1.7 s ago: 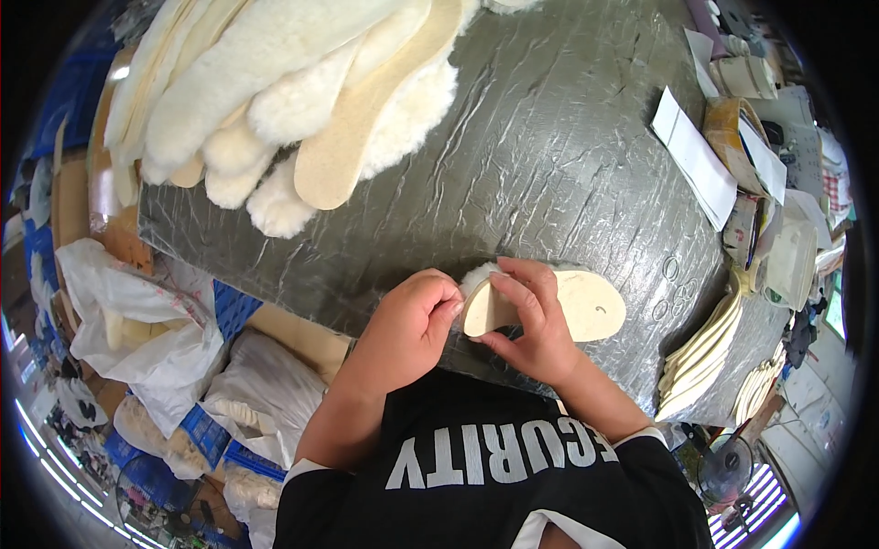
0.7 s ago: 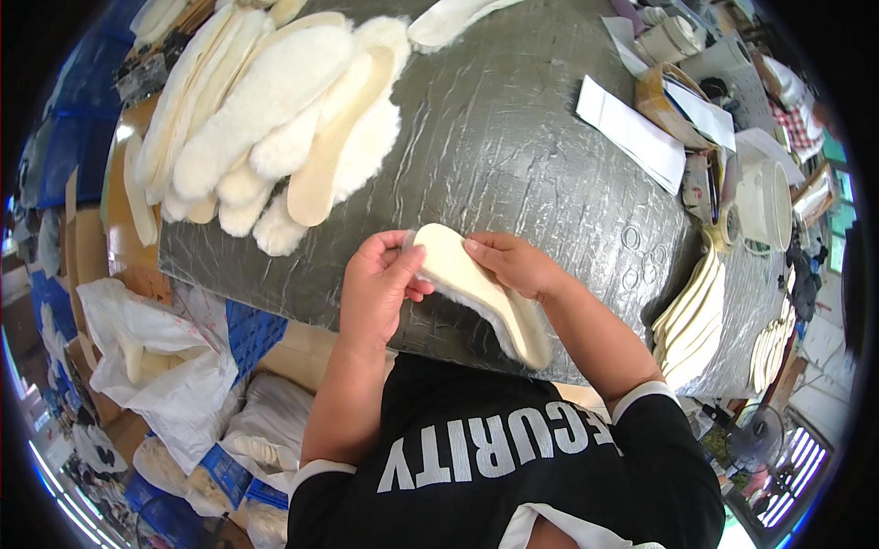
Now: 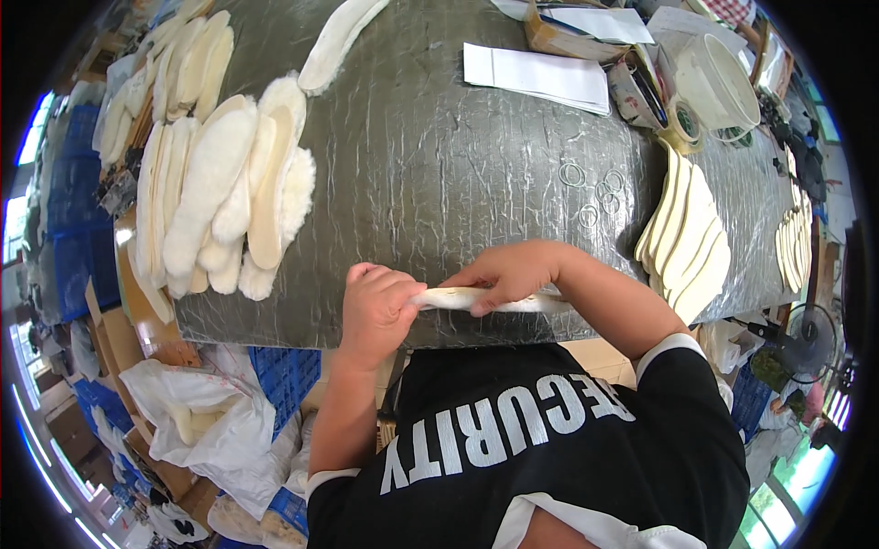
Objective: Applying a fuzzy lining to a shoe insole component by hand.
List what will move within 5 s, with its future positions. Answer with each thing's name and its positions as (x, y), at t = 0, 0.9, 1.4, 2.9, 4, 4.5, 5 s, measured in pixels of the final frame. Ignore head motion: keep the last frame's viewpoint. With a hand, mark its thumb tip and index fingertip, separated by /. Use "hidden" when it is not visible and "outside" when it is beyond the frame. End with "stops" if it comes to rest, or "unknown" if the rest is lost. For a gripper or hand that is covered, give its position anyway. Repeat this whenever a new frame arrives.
cream insole with fuzzy lining: (483, 299) (449, 257) (169, 182) hidden hidden hidden hidden
white fuzzy lining: (336, 40) (336, 40) (336, 40) (443, 243) (557, 278) (547, 272) (515, 250)
cream foam insole marked 6: hidden hidden hidden hidden (741, 238) (608, 221) (520, 265)
left hand: (416, 305)/(420, 292) (459, 286)/(435, 232) (255, 151)/(239, 130) (358, 309)/(370, 288) (629, 246)/(636, 230) (619, 202)/(610, 217) (485, 307)/(512, 247)
right hand: (468, 311)/(454, 305) (452, 295)/(450, 224) (537, 270)/(548, 249) (517, 229)/(519, 226) (735, 281)/(736, 277) (567, 344)/(578, 323) (558, 297)/(547, 274)

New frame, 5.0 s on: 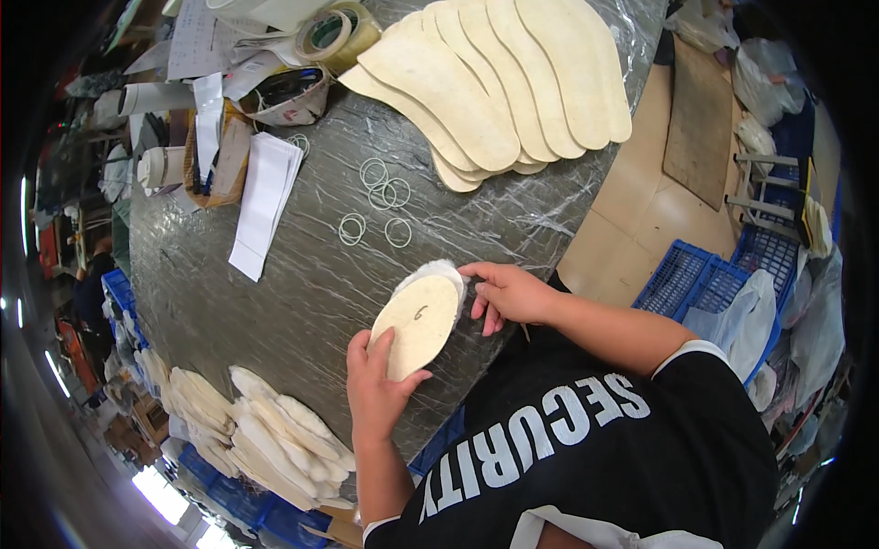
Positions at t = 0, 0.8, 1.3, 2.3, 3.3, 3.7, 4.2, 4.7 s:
white fuzzy lining: (437, 270) (447, 314) (449, 313) (454, 310) (409, 319) (420, 329) (427, 333) (437, 323)
cream foam insole marked 6: (413, 327) (415, 315) (413, 313) (420, 311) (421, 336) (427, 331) (419, 340) (414, 348)
left hand: (426, 379)/(386, 336) (425, 367)/(390, 320) (422, 364)/(389, 317) (426, 359)/(396, 314) (410, 373)/(378, 354) (394, 372)/(391, 366) (392, 382)/(400, 377) (402, 383)/(404, 379)

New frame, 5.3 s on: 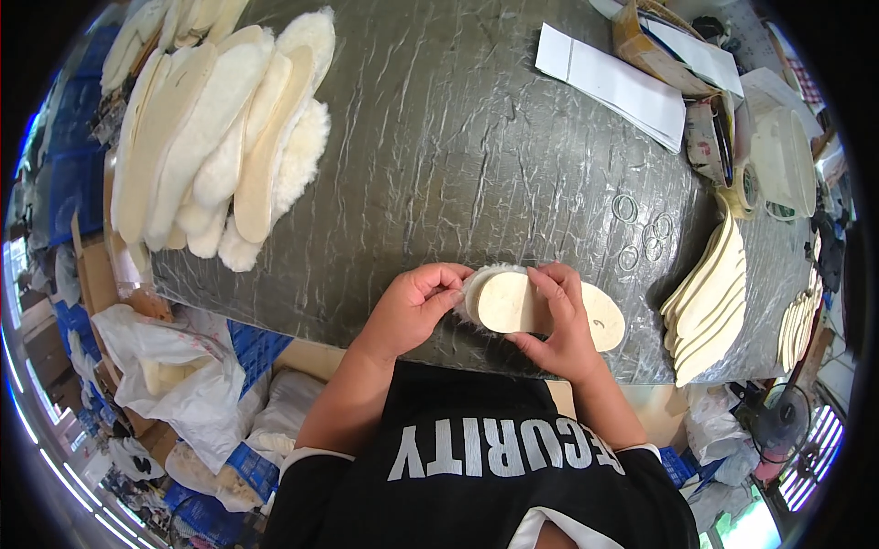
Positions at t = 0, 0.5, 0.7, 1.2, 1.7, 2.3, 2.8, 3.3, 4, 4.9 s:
white fuzzy lining: (492, 272) (495, 271) (495, 271) (486, 272) (496, 253) (505, 285) (511, 311) (525, 310) (523, 325) (519, 317)
cream foam insole marked 6: (544, 307) (544, 306) (545, 307) (544, 307) (513, 290) (512, 292) (531, 293) (523, 291) (515, 292) (510, 294)
left hand: (458, 293)/(461, 297) (468, 296)/(472, 298) (470, 298)/(474, 300) (474, 299)/(475, 282) (448, 269)/(447, 237) (483, 324)/(503, 268) (467, 294)/(496, 254) (493, 314)/(498, 278) (492, 300)/(500, 296) (494, 290)/(502, 287)

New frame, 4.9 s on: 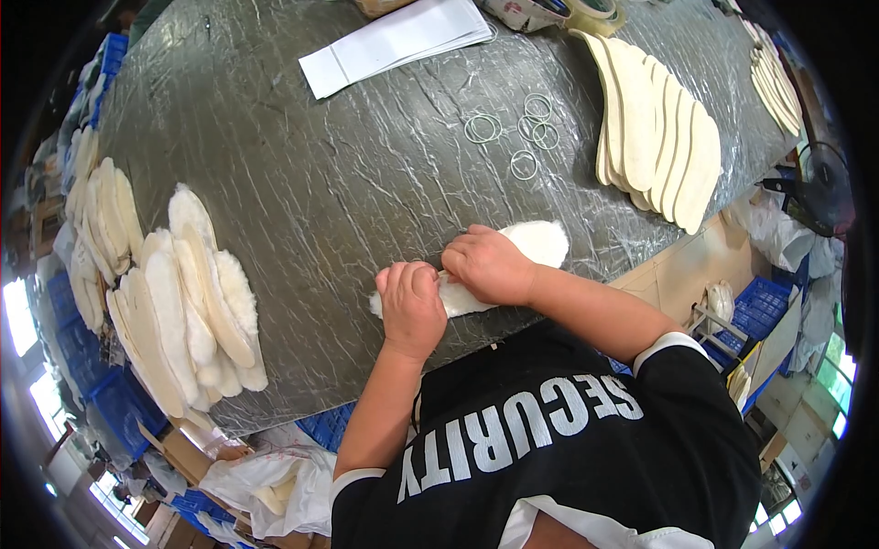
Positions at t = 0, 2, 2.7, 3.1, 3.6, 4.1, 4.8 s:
white fuzzy lining: (470, 288) (508, 331) (502, 322) (502, 325) (493, 324) stops
left hand: (433, 282)/(432, 277) (488, 333)/(487, 327) (480, 321)/(484, 317) (475, 314)/(480, 308) (473, 328)/(467, 300) (465, 321)/(460, 308) (467, 320)/(465, 316)
right hand: (454, 282)/(457, 272) (494, 319)/(490, 310) (491, 304)/(490, 298) (496, 318)/(490, 308) (497, 311)/(487, 304) (494, 310)/(484, 302) (492, 309)/(477, 301)

